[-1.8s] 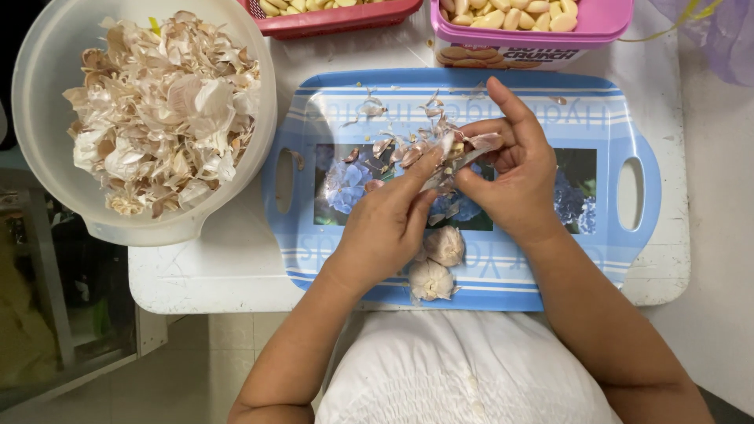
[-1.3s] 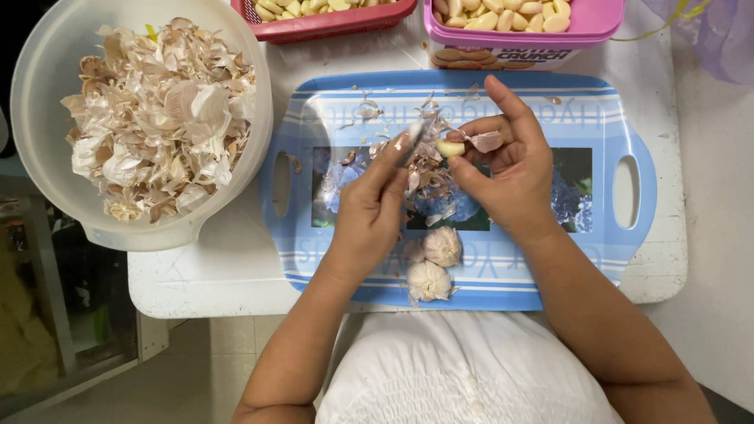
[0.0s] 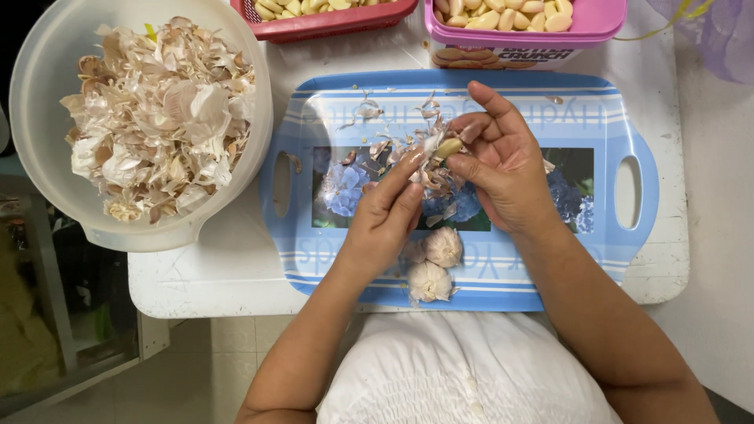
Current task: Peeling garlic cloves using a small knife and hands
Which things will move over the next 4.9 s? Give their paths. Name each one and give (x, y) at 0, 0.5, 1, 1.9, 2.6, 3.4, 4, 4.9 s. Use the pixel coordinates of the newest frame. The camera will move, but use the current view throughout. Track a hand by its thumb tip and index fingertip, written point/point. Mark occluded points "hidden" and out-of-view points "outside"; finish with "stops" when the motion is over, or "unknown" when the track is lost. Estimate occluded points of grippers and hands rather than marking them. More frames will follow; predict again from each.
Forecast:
small paring knife: (417, 172) (423, 172) (385, 158) (356, 152) (347, 157) (426, 176) (437, 173) (428, 163)
slender garlic clove: hidden hidden (399, 216) (399, 216) (399, 214) (454, 140) (451, 143) (439, 148)
left hand: (415, 187)/(427, 151) (421, 188)/(438, 149) (389, 174)/(392, 133) (358, 163)/(359, 134) (350, 162)/(354, 132) (431, 185)/(433, 144) (440, 185)/(443, 149) (426, 168)/(431, 149)
right hand: (447, 161)/(476, 87) (453, 159)/(460, 99) (460, 152)/(470, 93) unknown

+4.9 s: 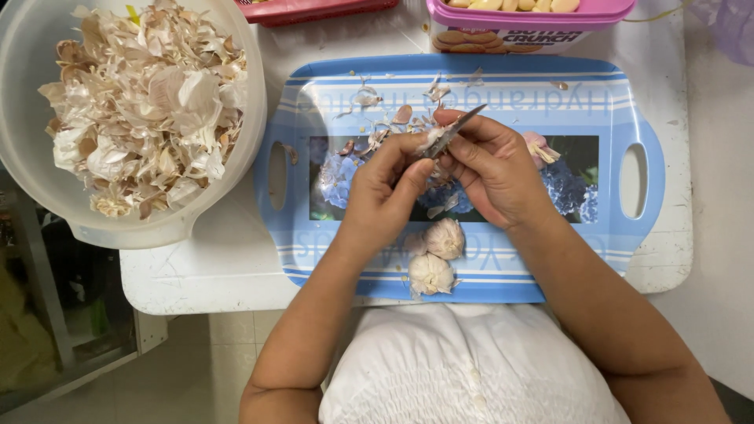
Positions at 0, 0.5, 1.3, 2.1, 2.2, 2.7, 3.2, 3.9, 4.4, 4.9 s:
small paring knife: (430, 152) (387, 133) (431, 156) (432, 154) (431, 154) (408, 137) (411, 145) (426, 155) (420, 145) (431, 145)
left hand: (428, 158)/(433, 138) (390, 143)/(388, 115) (430, 164)/(427, 125) (430, 165)/(431, 129) (430, 163)/(431, 129) (410, 150)/(416, 122) (410, 153)/(403, 112) (427, 163)/(429, 126) (412, 158)/(423, 128) (422, 162)/(430, 130)
right hand: (446, 138)/(439, 116) (455, 146)/(439, 126) (450, 135)/(445, 116) (436, 145)/(454, 130) (437, 144)/(455, 132) (446, 134)/(457, 115) (444, 134)/(450, 115) (442, 139)/(447, 127) (448, 132)/(452, 121) (447, 138)/(454, 118)

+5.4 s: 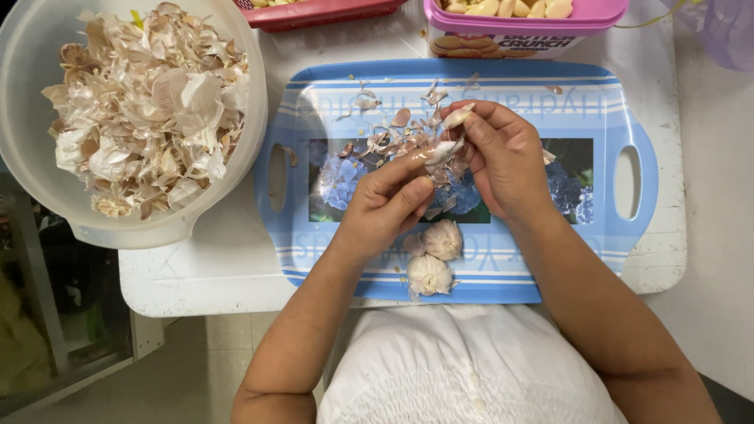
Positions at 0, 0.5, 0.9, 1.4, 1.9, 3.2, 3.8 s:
small paring knife: (429, 165) (428, 161) (423, 154) (424, 158) (404, 148) (421, 148) (420, 154)
slender garlic clove: (456, 118) (443, 123) (445, 126) (452, 124) (468, 108) (442, 138) (437, 135)
left hand: (424, 178)/(435, 147) (422, 173)/(414, 125) (423, 165)/(429, 128) (421, 169)/(433, 136) (400, 166)/(410, 132) (420, 162)/(425, 125) (417, 163)/(418, 120)
right hand: (466, 114)/(452, 105) (448, 130)/(449, 110) (440, 139)/(448, 114) (449, 133)/(456, 113) (471, 123)/(474, 101) (439, 149)/(456, 121) (439, 149)/(449, 119)

